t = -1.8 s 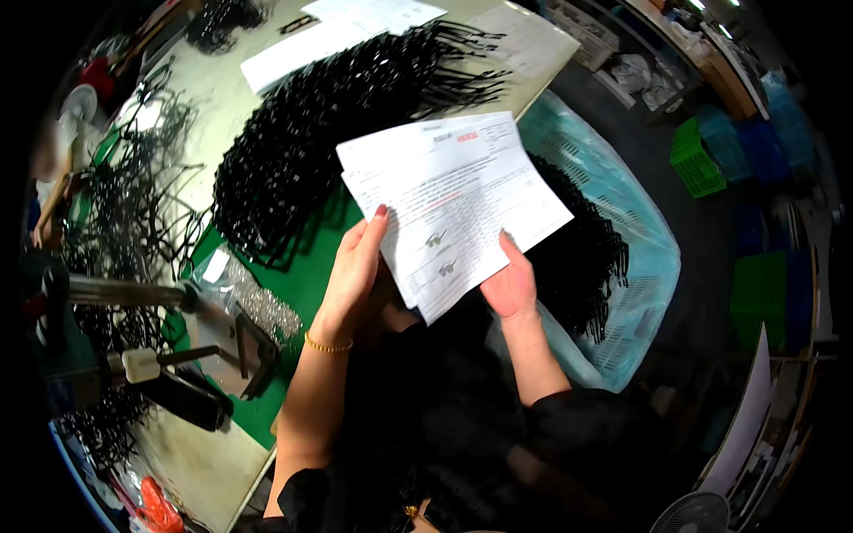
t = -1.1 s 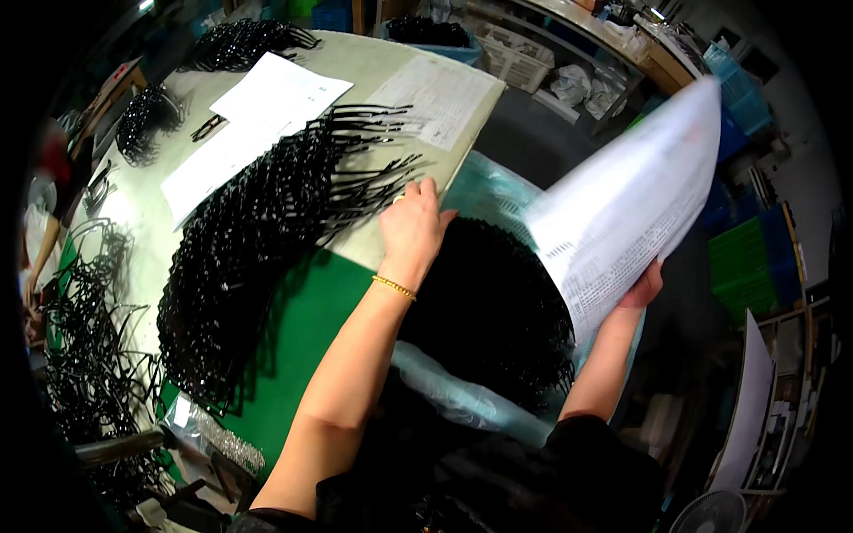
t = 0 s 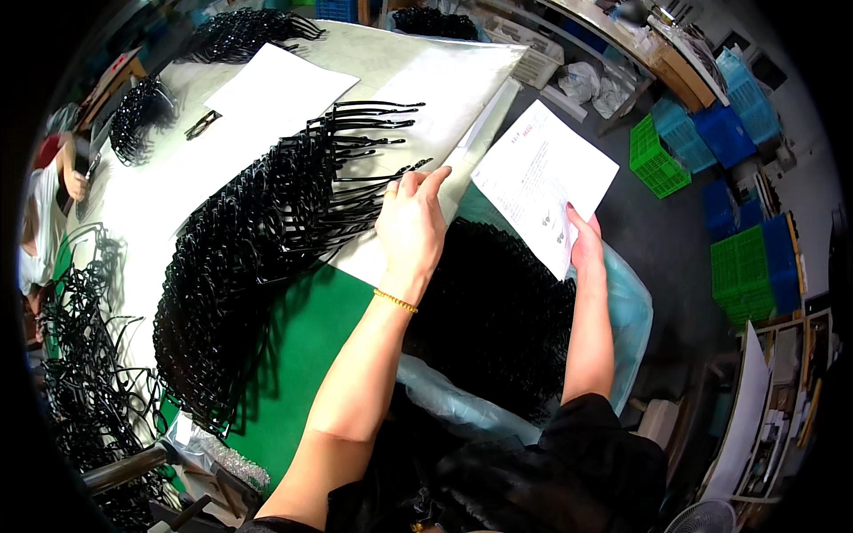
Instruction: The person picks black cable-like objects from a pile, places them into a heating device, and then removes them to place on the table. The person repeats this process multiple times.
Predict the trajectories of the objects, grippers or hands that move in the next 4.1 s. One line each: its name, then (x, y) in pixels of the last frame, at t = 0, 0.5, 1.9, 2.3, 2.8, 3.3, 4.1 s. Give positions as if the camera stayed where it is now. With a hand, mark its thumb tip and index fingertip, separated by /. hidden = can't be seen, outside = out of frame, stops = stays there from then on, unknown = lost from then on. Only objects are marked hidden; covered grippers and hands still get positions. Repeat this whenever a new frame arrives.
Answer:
white printed paper sheets: (544, 184) (534, 137) (486, 102) (478, 102) (456, 125) stops
clear plastic table cover: (440, 109) (434, 100) (419, 121) (424, 130) (408, 210) stops
left hand: (432, 189)/(445, 172) (427, 192)/(439, 169) (459, 203)/(463, 177) (472, 208)/(469, 202) (460, 376)/(443, 354) outside (119, 515)/(112, 508)
right hand: (566, 207)/(567, 193) (571, 152)/(568, 140) (510, 107)/(505, 107) (516, 117)/(510, 123) (418, 201)/(415, 169) (332, 423)/(321, 412) (422, 402)/(411, 393)

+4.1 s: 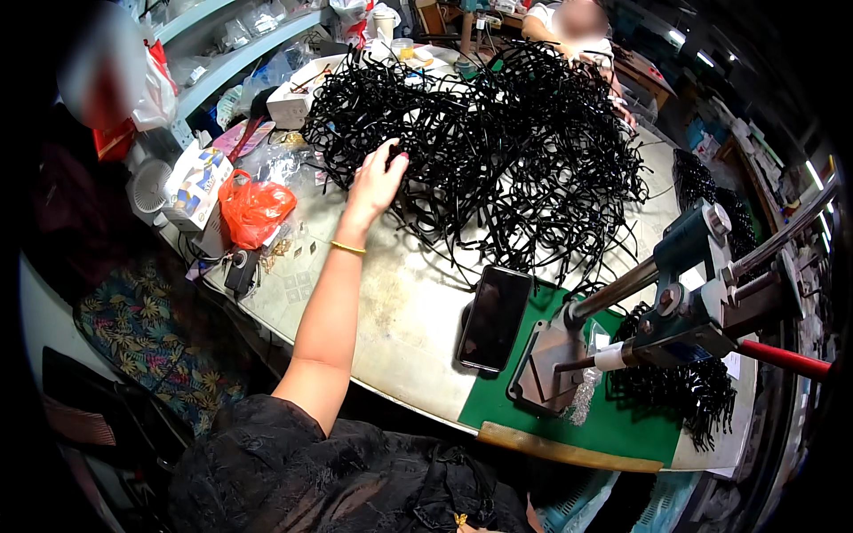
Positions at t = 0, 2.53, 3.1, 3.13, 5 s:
black eyeglass frame: (397, 149) (466, 346) (556, 425) (556, 424) (561, 429)
left hand: (403, 156)/(394, 138) (463, 365)/(480, 292) (574, 429)/(578, 396) (574, 427)/(576, 399) (573, 428)/(579, 407)
right hand: (521, 484)/(526, 473) (563, 427)/(566, 423) (596, 397)/(599, 394) (594, 395)/(596, 393) (584, 393)/(589, 378)

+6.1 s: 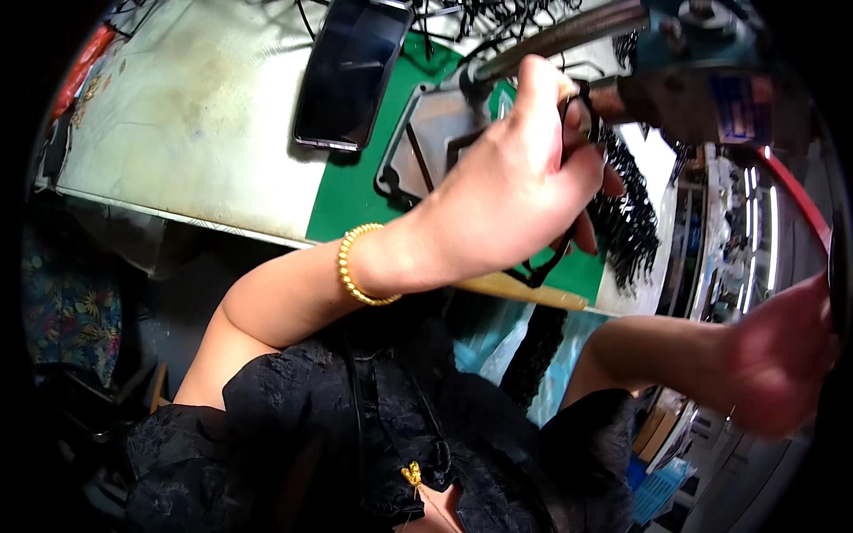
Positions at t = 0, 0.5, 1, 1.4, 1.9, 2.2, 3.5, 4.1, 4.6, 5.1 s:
black eyeglass frame: (570, 180) (424, 118) (515, 76) (515, 78) (522, 79) (531, 65) (563, 59) (201, 65) hidden hidden
red press lever: (797, 200) (810, 202) (821, 205) (821, 205) (821, 205) (821, 205) (803, 244) hidden hidden hidden
left hand: (602, 158)/(573, 116) (282, 99)/(312, 24) (509, 212)/(495, 31) (511, 210)/(508, 58) (517, 208)/(516, 69) (529, 197)/(529, 52) (590, 134)/(549, 27) (199, 112)/(202, 71) outside outside
right hand: (794, 354)/(807, 306) (479, 243)/(477, 233) (472, 237)/(476, 234) (537, 181)/(540, 171) (549, 174)/(553, 162) (566, 165)/(568, 154) unknown

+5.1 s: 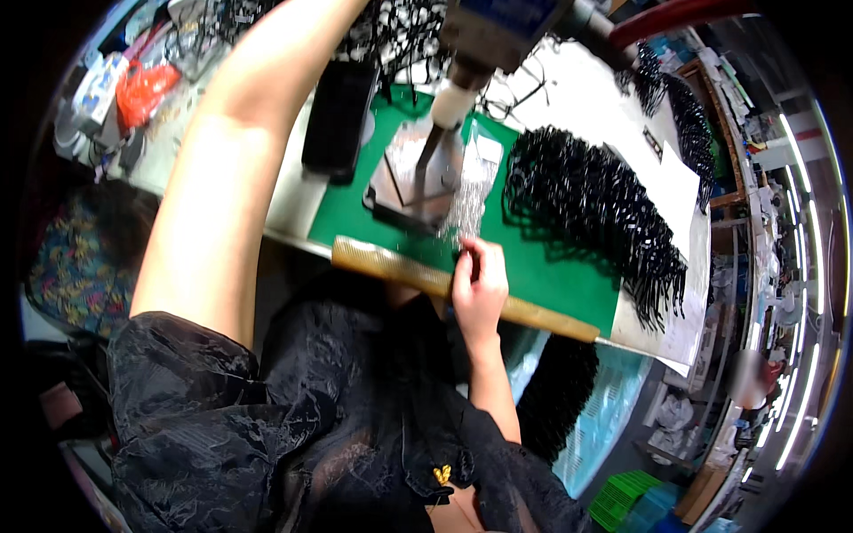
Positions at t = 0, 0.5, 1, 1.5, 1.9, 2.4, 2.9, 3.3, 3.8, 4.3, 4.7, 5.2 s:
black eyeglass frame: outside (344, 23) (283, 159) (333, 196) (367, 191) (377, 200) (398, 180) (461, 153) (418, 103) (333, 107) (323, 110) (368, 89)
red press lever: (673, 16) (673, 16) (673, 16) (673, 16) (673, 16) (673, 16) (673, 16) (747, 53) (709, 21) stops
left hand: outside (169, 76)/(217, 55) (292, 159)/(323, 136) (360, 223)/(383, 170) (411, 207)/(399, 196) (408, 214)/(406, 193) (427, 178)/(428, 167) (479, 119)/(474, 109) (451, 115)/(436, 79) (290, 114)/(316, 69) (353, 143)/(364, 67) (397, 187)/(396, 68)
right hand: (467, 255)/(467, 242) (460, 265)/(449, 244) (454, 258)/(451, 246) (451, 256)/(447, 251) (440, 174)/(443, 167) (444, 172)/(444, 160) (467, 133)/(486, 123) unknown

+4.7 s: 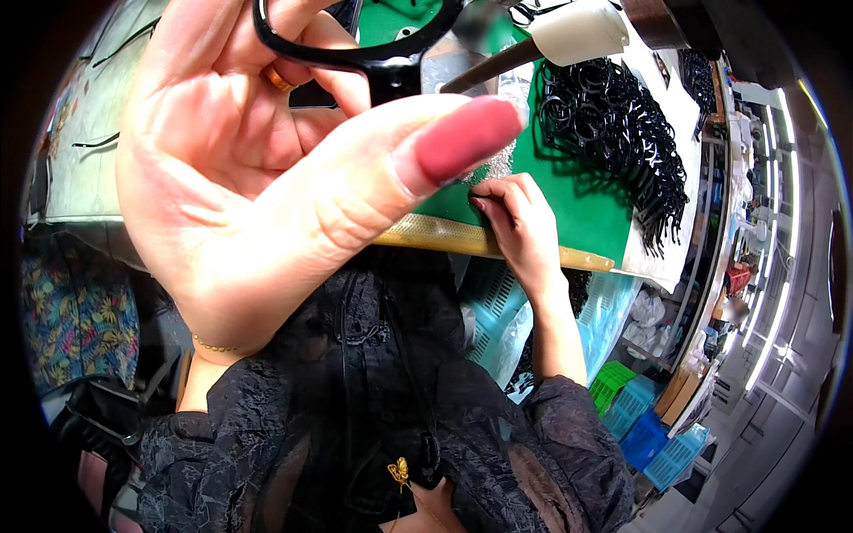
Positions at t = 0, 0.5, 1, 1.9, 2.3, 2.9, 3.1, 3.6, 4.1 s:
black eyeglass frame: (360, 20) outside outside outside outside outside outside (153, 63) (130, 95)
left hand: (411, 97)/outside (491, 178)/outside (503, 157)/outside (576, 113)/outside (605, 74)/outside (608, 65)/outside (612, 78)/outside (165, 75)/(151, 79) outside
right hand: (479, 202)/(481, 191) (481, 196)/(485, 192) (553, 115)/(556, 101) (646, 94)/(665, 77) unknown

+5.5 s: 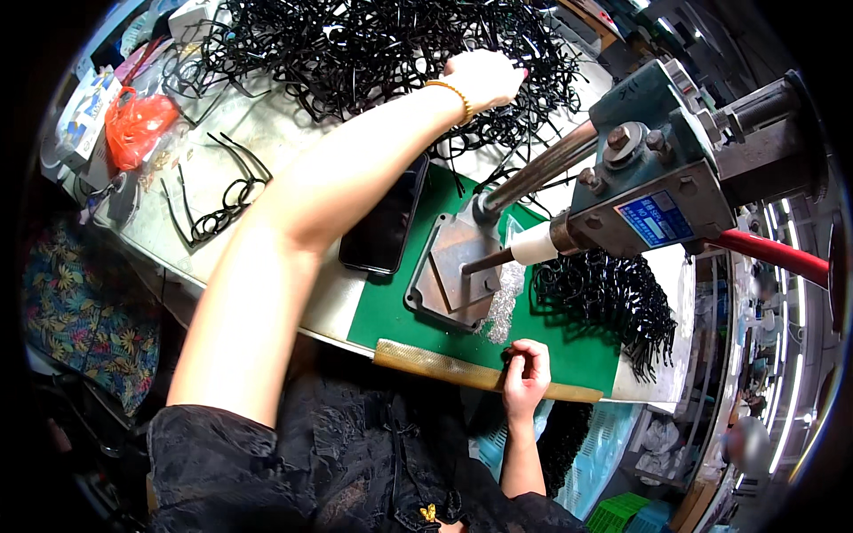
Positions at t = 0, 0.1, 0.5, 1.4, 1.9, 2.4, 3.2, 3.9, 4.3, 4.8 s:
black eyeglass frame: (513, 91) (488, 96) (473, 117) (384, 264) (433, 323) (475, 350) (529, 312) (528, 222) (453, 295) (426, 254)
left hand: (517, 79)/(483, 81) (506, 89)/(479, 91) (455, 97)/(452, 140) (441, 205)/(434, 209) (459, 330)/(459, 287) (491, 348)/(487, 330) (545, 283)/(533, 262) (535, 250)/(527, 223) (385, 218)/(437, 238) (382, 256)/(398, 190)
right hand: (516, 353)/(514, 344) (515, 352)/(512, 343) (504, 345)/(507, 336) (481, 346)/(485, 338) (485, 345)/(488, 339) (514, 300)/(511, 302) (627, 279)/(653, 264) (756, 296)/(775, 258) (489, 344)/(483, 333) (488, 342)/(488, 334)

